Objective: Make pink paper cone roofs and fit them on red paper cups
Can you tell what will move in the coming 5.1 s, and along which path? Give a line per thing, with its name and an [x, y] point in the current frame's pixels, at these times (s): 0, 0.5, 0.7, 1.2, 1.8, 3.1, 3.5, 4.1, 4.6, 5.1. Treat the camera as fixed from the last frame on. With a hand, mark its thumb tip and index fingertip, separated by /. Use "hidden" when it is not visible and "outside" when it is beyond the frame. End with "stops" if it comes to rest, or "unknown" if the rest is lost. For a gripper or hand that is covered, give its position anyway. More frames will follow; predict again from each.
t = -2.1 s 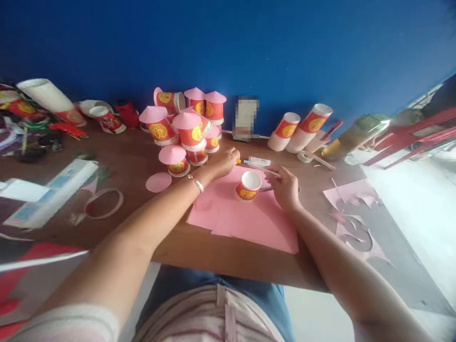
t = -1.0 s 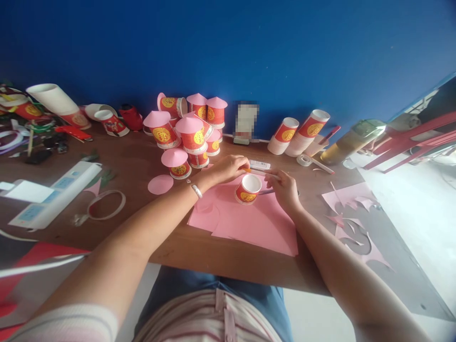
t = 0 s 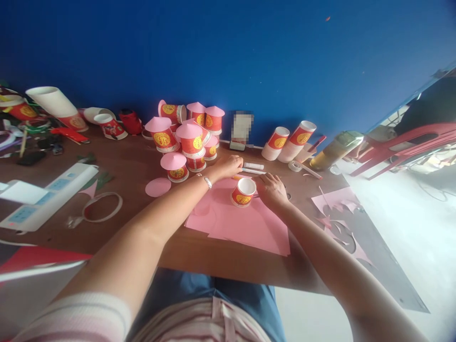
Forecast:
red paper cup with gold emblem: [244, 192] [244, 192] [244, 192] [244, 192] [244, 192] [230, 173] [231, 175] stops
white marker with teal end: [253, 171] [261, 169] [262, 171] [281, 167] [276, 175] [259, 180] [257, 194] stops
left hand: [239, 169]/[239, 170] [241, 171]/[241, 169] [245, 174]/[245, 173] [238, 173]/[239, 174] [246, 197]/[252, 175] [237, 178]/[241, 171] [239, 186]/[239, 168] [242, 188]/[239, 168] [240, 188]/[240, 171] [240, 188]/[240, 173]
right hand: [258, 182]/[253, 182] [251, 176]/[256, 181] [259, 168]/[253, 171] [284, 164]/[280, 166] [271, 171]/[272, 175] [253, 176]/[247, 176] [245, 186]/[243, 187] stops

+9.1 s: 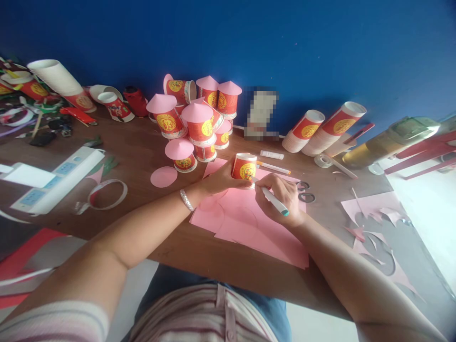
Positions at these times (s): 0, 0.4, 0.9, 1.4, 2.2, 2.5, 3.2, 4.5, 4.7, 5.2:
red paper cup with gold emblem: [244, 169] [244, 168] [244, 168] [244, 166] [248, 159] [244, 158] [243, 160] [245, 167] stops
white marker with teal end: [272, 199] [272, 198] [274, 197] [272, 183] [272, 179] [267, 186] [267, 187] [269, 197] [268, 197] [270, 194]
left hand: [256, 185]/[251, 173] [256, 186]/[252, 173] [255, 183]/[254, 171] [254, 181]/[255, 163] [250, 168]/[256, 150] [255, 174]/[254, 159] [254, 173]/[254, 163] [252, 180]/[252, 168] stops
right hand: [262, 185]/[258, 190] [262, 185]/[258, 190] [261, 184]/[256, 184] [261, 178]/[261, 170] [261, 174]/[263, 166] [258, 181]/[256, 172] [256, 186]/[254, 174] [260, 187]/[255, 188] [259, 187]/[253, 188] [260, 184]/[257, 185]

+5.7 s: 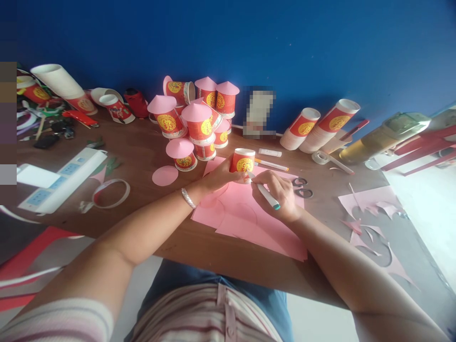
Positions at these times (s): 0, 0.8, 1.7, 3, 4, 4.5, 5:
right hand: [258, 182]/[253, 185] [258, 181]/[252, 183] [255, 182]/[249, 183] [260, 181]/[256, 184] [260, 180]/[255, 178] [254, 185]/[248, 177] [256, 185]/[249, 184]

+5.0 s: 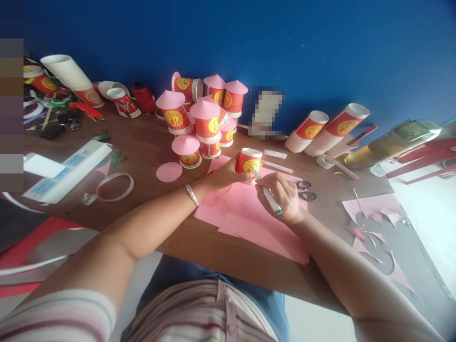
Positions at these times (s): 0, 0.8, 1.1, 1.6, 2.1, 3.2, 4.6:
white marker with teal end: [269, 196] [275, 190] [276, 176] [269, 177] [273, 175] [287, 184] [306, 175]
left hand: [257, 178]/[253, 166] [256, 174]/[256, 160] [257, 175]/[260, 158] [256, 177]/[259, 163] [257, 175]/[260, 157] [259, 180]/[265, 167] [255, 177]/[258, 164]
right hand: [261, 185]/[254, 184] [263, 184]/[256, 178] [268, 174]/[263, 167] [264, 177]/[259, 168] [264, 176]/[261, 166] [265, 182]/[266, 171] [280, 173]/[281, 161]

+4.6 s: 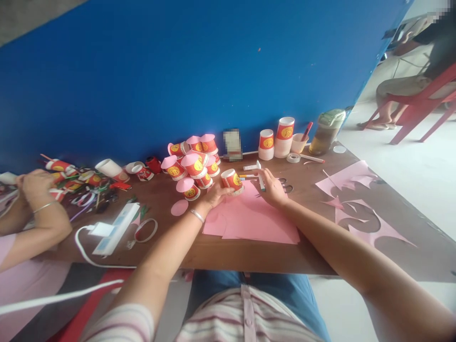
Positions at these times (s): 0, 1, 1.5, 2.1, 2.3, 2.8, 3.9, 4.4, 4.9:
red paper cup with gold emblem: [231, 181] [236, 193] stops
white marker with teal end: [261, 177] [257, 174] [255, 175] [256, 173] [255, 173] [253, 180] [249, 180] hidden hidden
small white glue tube: [251, 167] [251, 167] [251, 167] [251, 167] [251, 167] [251, 167] [246, 164] [239, 180] [245, 175]
left hand: [236, 190]/[237, 180] [239, 181]/[239, 180] [240, 178]/[239, 175] [243, 172]/[240, 172] [243, 171]/[240, 171] [227, 173]/[234, 171] [232, 183]/[233, 181] [234, 182]/[234, 179] [233, 185]/[236, 184]
right hand: [254, 181]/[252, 172] [260, 175]/[259, 175] [256, 175]/[256, 177] [256, 173]/[256, 175] [256, 172]/[256, 175] [257, 183]/[253, 182] [249, 166]/[247, 166] [239, 179]/[242, 184] [245, 174]/[248, 173]

